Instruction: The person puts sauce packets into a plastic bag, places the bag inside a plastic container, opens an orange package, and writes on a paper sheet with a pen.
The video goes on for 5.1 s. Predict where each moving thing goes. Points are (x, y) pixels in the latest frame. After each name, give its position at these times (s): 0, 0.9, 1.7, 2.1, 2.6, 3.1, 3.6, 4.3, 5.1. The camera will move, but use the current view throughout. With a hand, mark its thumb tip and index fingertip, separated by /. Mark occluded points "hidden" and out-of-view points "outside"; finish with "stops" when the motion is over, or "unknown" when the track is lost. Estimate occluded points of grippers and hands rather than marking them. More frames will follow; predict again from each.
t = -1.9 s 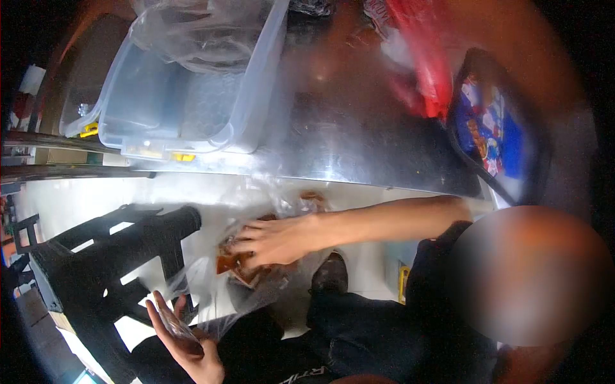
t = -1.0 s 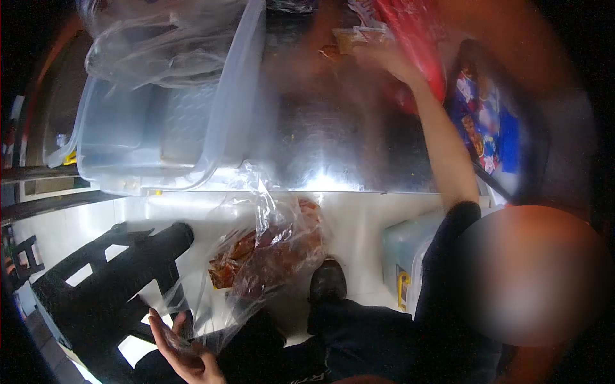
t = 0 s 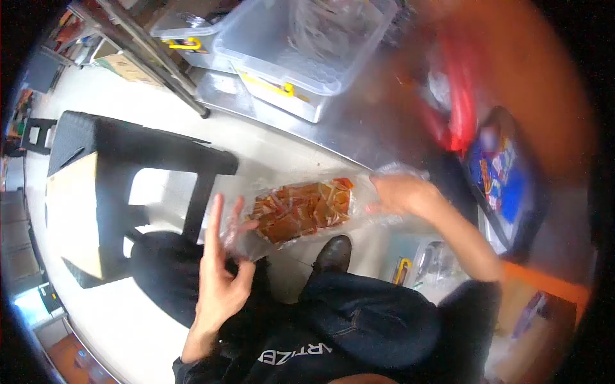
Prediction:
clear plastic bag of sauce packets: (300, 209) (307, 204) (285, 208) (285, 208) (285, 208) (285, 208) hidden hidden hidden
single orange sauce packet: hidden (405, 82) (385, 148) hidden hidden hidden hidden hidden hidden
paper sheet on cardboard backing: (73, 216) (73, 216) (73, 216) (73, 216) (73, 216) (73, 216) (73, 216) (99, 201) (68, 230)
black pen: hidden hidden (60, 168) (60, 168) (60, 168) (60, 168) (64, 170) (69, 174) (56, 143)
left hand: (242, 263)/(217, 194) (259, 278)/(225, 215) (230, 326)/(230, 279) (197, 335)/(208, 309) (163, 316)/(180, 303) (120, 339)/(123, 329) (98, 299)/(94, 290) (54, 196)/(65, 188) (46, 214)/(41, 194)
right hand: (365, 211)/(377, 189) (403, 87)/(415, 76) (384, 159)/(366, 138) (333, 240)/(326, 208) (352, 254)/(331, 242) (275, 251)/(298, 224) (227, 268)/(238, 204) (76, 167)/(73, 159) (61, 155)/(62, 146)

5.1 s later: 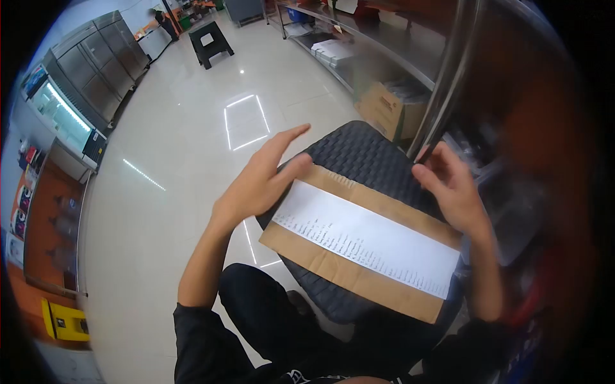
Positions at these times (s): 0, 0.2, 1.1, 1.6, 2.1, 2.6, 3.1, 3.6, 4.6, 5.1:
paper sheet on cardboard backing: (363, 237) (363, 237) (363, 237) (356, 229) (355, 231) (355, 231) (355, 231) (355, 231) (353, 214) (331, 231)
black pen: (423, 156) (444, 170) (417, 183) (414, 180) (414, 180) (413, 179) (413, 180) (414, 179) (408, 193) (373, 200)
left hand: (304, 162)/(307, 133) (349, 281)/(376, 234) (330, 243)/(322, 227) (340, 294)/(375, 235) (341, 290)/(373, 235) (339, 290)/(371, 235) (340, 290)/(370, 235) (338, 292)/(370, 237) (333, 264)/(334, 240) (311, 287)/(314, 261)
right hand: (419, 171)/(420, 164) (416, 173)/(411, 166) (400, 188)/(394, 163) (397, 187)/(392, 162) (397, 186)/(392, 161) (397, 188)/(392, 161) (396, 188)/(392, 162) (395, 189)/(392, 163) (394, 206)/(383, 190) (403, 193)/(373, 190)

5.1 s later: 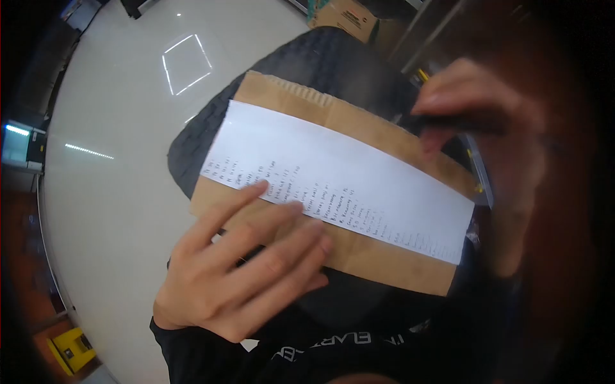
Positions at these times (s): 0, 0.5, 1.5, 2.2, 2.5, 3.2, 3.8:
paper sheet on cardboard backing: (336, 175) (344, 174) (360, 194) (334, 202) (334, 208) (358, 204) (419, 184)
black pen: (452, 123) (439, 135) (497, 179) (485, 187) (493, 196) (447, 112) (410, 69)
left hand: (318, 273)/(320, 236) (329, 269)/(315, 214) (341, 325)/(363, 280) (335, 334)/(341, 291) (338, 342)/(338, 297) (334, 333)/(335, 279) (306, 313)/(367, 281)
right hand: (537, 126)/(426, 102) (393, 176)/(392, 147) (424, 225)/(427, 214) (397, 232)/(406, 222) (402, 233)/(410, 231) (441, 118)/(457, 133) (535, 209)/(532, 174)

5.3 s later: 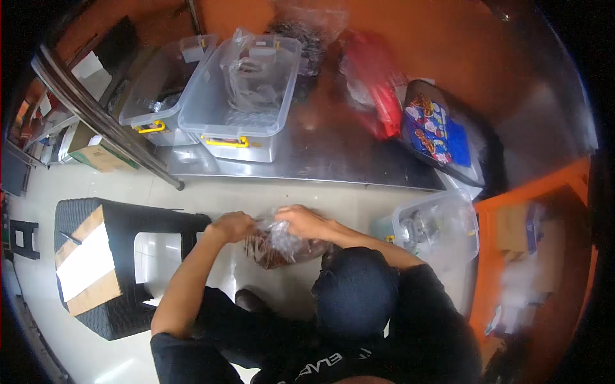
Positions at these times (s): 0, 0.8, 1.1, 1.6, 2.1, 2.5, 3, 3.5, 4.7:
clear plastic bag of sauce packets: (281, 240) (229, 58) (240, 100) (237, 111) stops
red plastic bag: (377, 84) (377, 84) (377, 84) (377, 84) (375, 80) (399, 102) (393, 108) stops
orange and white package: (357, 86) (357, 86) (357, 86) (357, 86) (357, 86) (357, 86) (358, 76) (351, 81) (333, 156)
left hand: (252, 234)/(253, 231) (218, 239)/(209, 222) (227, 234)/(221, 225) (308, 163)/(312, 146) (292, 115)/(279, 91) (296, 113)/(282, 95) (296, 113)/(281, 97) (297, 111)/(281, 96) (322, 146)/(311, 122)
right hand: (290, 225)/(276, 221) (211, 15)/(208, 3) (243, 79)/(240, 80) (388, 139)/(393, 121) (368, 80)/(370, 67) (369, 80)/(373, 69) (353, 83)/(357, 73) (326, 98)/(334, 98) (351, 125)/(336, 109)

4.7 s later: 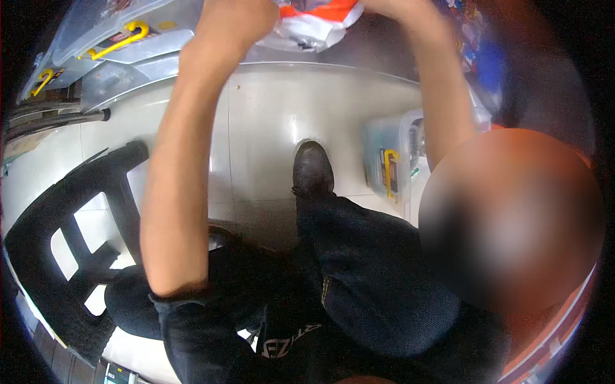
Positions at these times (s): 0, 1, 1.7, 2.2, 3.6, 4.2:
orange and white package: (312, 17) outside outside outside hidden hidden
left hand: (288, 3)/outside outside (245, 22)/outside (258, 54)/(263, 0) unknown
right hand: outside outside (347, 11)/outside (328, 33)/(325, 13) unknown

